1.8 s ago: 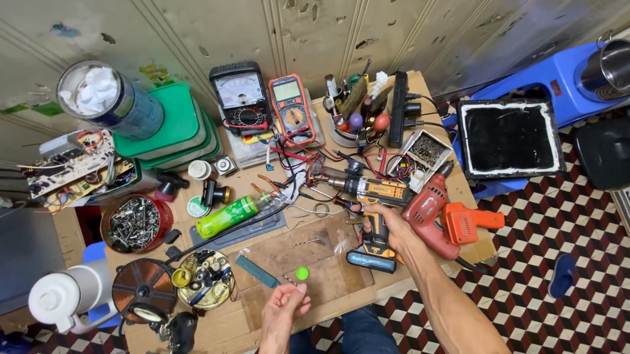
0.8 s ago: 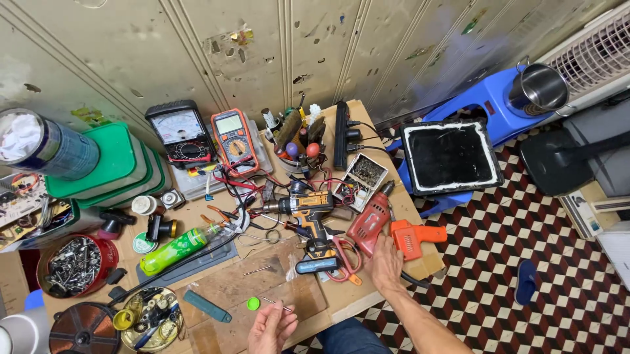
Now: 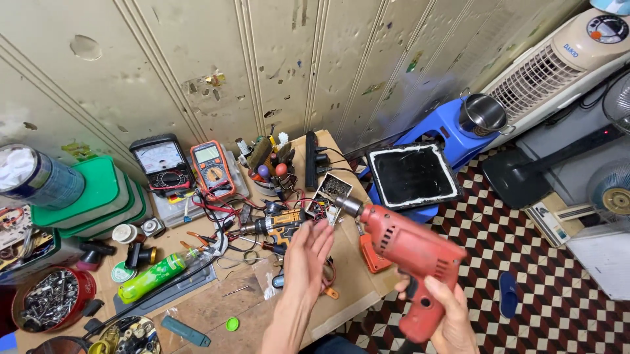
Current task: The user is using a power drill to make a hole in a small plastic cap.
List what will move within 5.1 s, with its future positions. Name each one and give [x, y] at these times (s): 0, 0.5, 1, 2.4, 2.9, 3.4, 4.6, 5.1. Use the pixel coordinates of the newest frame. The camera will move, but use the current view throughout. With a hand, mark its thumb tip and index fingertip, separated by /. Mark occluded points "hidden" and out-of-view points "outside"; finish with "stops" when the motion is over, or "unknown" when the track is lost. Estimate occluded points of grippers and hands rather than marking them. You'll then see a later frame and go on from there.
red corded power drill: [413, 254] [345, 269] [304, 287] [312, 275] [308, 278] [304, 281] [302, 280] [309, 287]
thin metal drill bit: [328, 218] hidden hidden [205, 260] [175, 266] [168, 276] [185, 260] [214, 242]
left hand: [305, 226]/[314, 223] [249, 213]/[254, 215] [176, 253]/[187, 247] [176, 254]/[206, 247] [165, 271]/[195, 254] [159, 280]/[198, 260] [199, 260]/[218, 253] [238, 241]/[246, 257]
right hand: [425, 275]/[414, 258] [387, 286]/[339, 271] [343, 281]/[308, 267] [346, 258]/[309, 258] [343, 257]/[310, 256] [341, 258]/[304, 257] [338, 262]/[304, 259] [346, 274]/[308, 265]

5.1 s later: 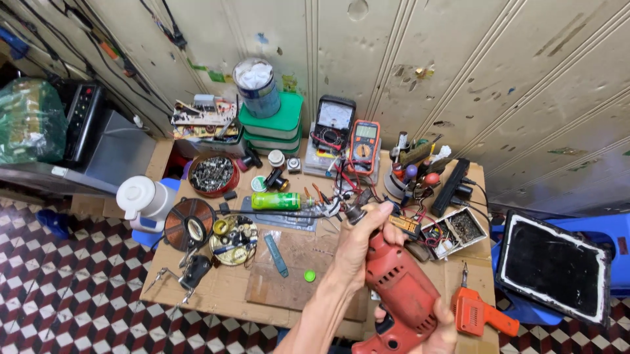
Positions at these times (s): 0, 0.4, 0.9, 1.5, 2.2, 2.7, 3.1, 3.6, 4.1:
red corded power drill: [402, 287] [482, 285] [462, 318] [385, 309] [377, 308] [377, 308] [375, 307] [374, 306] [371, 302]
small green plastic cap: [309, 276] [309, 276] [304, 270] [295, 249] [294, 250] [298, 248] [297, 248] [299, 248] [303, 246]
thin metal drill bit: [342, 201] [429, 203] [387, 243] [309, 253] [303, 254] [305, 254] stops
left hand: [387, 207]/[381, 225] [346, 266]/[344, 262] [313, 273]/[305, 264] [288, 248]/[300, 237] [286, 249]/[301, 240] [289, 247]/[304, 240] [288, 246]/[303, 241] [292, 245]/[306, 240] [295, 243]/[308, 242]
right hand: [444, 300]/[403, 270] [519, 299]/[489, 272] [492, 326]/[469, 298] [401, 328]/[396, 298] [388, 327]/[382, 297] [389, 325]/[383, 298] [386, 324]/[381, 297] [384, 323]/[381, 296] [377, 320]/[377, 292]

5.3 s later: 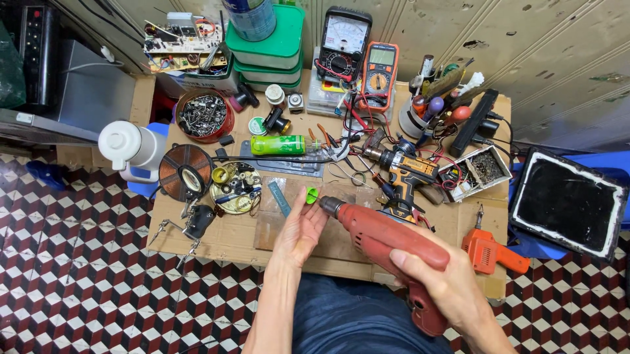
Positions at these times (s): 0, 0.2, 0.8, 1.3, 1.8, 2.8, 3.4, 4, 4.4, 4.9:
red corded power drill: [389, 242] [394, 240] [378, 246] [387, 241] [365, 258] [382, 240] [394, 236] [373, 249] [368, 249] [389, 245]
small green plastic cap: [312, 196] [312, 195] [309, 194] [309, 192] [308, 192] [307, 191] [308, 192] [305, 192] [317, 202] [329, 193]
left hand: [302, 192]/[314, 191] [302, 192]/[314, 192] [300, 190]/[312, 190] [300, 189]/[311, 189] [299, 188]/[312, 189] [299, 187]/[312, 187] [298, 187]/[312, 186] [297, 189]/[308, 188] [311, 193]/[327, 191] [318, 185]/[343, 185]
right hand: [398, 255]/[393, 235] [409, 246]/[394, 242] [381, 267]/[388, 234] [398, 252]/[391, 233] [366, 291]/[382, 239] [386, 263]/[391, 226] [409, 244]/[394, 236] [377, 281]/[386, 229] [372, 279]/[384, 232] [396, 271]/[404, 234]

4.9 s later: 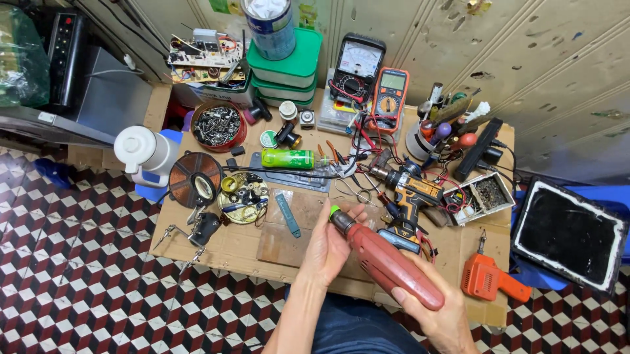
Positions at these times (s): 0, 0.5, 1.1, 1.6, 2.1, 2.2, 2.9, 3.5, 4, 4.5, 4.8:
red corded power drill: [391, 265] [403, 259] [407, 263] [402, 262] [438, 283] [463, 283] [508, 293] [504, 290] [497, 288] [492, 289] [488, 290]
small green plastic cap: [334, 210] [337, 198] [339, 191] [337, 192] [287, 188] [305, 209] [331, 229] [332, 226] [349, 222] [348, 223] [330, 229]
thin metal drill bit: hidden hidden hidden hidden [361, 210] [391, 201] [457, 205] [447, 204] [436, 204] [431, 204] [423, 204]
left hand: [324, 202]/[347, 204] [323, 200]/[348, 189] [327, 192]/[347, 186] [325, 193]/[345, 186] [274, 186]/[295, 181] [292, 202]/[307, 202] [321, 220]/[332, 225] [324, 218]/[334, 223] [357, 230]/[340, 204] [355, 233]/[343, 212] [336, 231]/[328, 225]
right hand: [397, 292]/[406, 255] [421, 283]/[411, 254] [425, 288]/[415, 254] [416, 288]/[415, 251] [460, 306]/[446, 270] [487, 302]/[468, 269] [544, 306]/[514, 282] [536, 304]/[507, 281] [526, 303]/[499, 282] [521, 302]/[495, 280] [517, 305]/[488, 286]

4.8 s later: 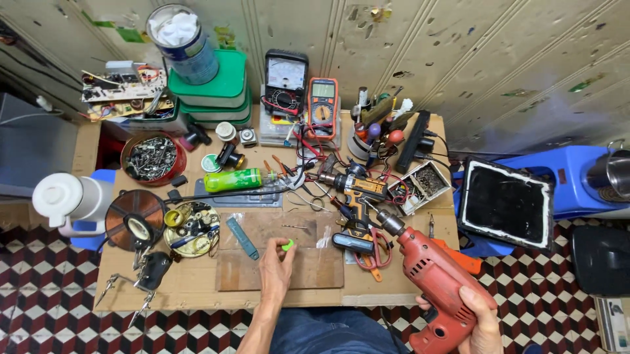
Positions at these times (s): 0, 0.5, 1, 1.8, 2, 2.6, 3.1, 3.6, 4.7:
red corded power drill: [440, 277] [422, 275] [347, 306] [336, 295] [345, 279] [322, 280] [317, 278] [391, 277] [409, 259]
thin metal drill bit: [371, 205] [352, 206] [300, 239] hidden hidden hidden hidden [272, 233] [265, 258]
left hand: [294, 246]/[286, 242] [319, 235]/[321, 228] [301, 239]/[316, 253] [273, 235]/[285, 247] [272, 213]/[293, 225] [285, 205]/[283, 212] [238, 198]/[261, 205] [271, 242]/[278, 246] [278, 263]/[282, 261]
right hand: [465, 288]/[441, 273] [441, 293]/[428, 267] [392, 316]/[356, 291] [344, 331]/[349, 277] [345, 305]/[357, 267] [318, 295]/[326, 269] [315, 287]/[319, 262] [406, 277]/[397, 268] [389, 269]/[394, 274]

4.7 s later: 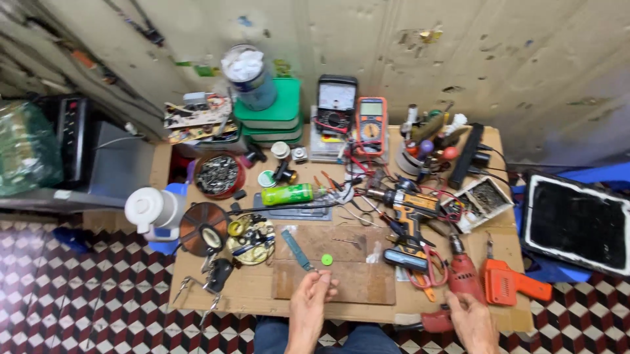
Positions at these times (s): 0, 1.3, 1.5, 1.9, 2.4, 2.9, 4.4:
red corded power drill: [463, 285] [416, 253] stops
thin metal drill bit: [315, 272] [257, 203] [251, 192] hidden hidden hidden hidden
left hand: [327, 279]/[330, 277] [242, 189]/[232, 186] [233, 184]/[228, 182] [219, 177]/[224, 178] [217, 180]/[222, 179] [233, 176]/[236, 173] [187, 187]/[199, 192]
right hand: [439, 295]/[445, 300] [255, 207]/[260, 198] [251, 197]/[254, 195] [246, 189]/[251, 189] [243, 194]/[248, 196] [243, 189]/[248, 188] [236, 186]/[239, 184]

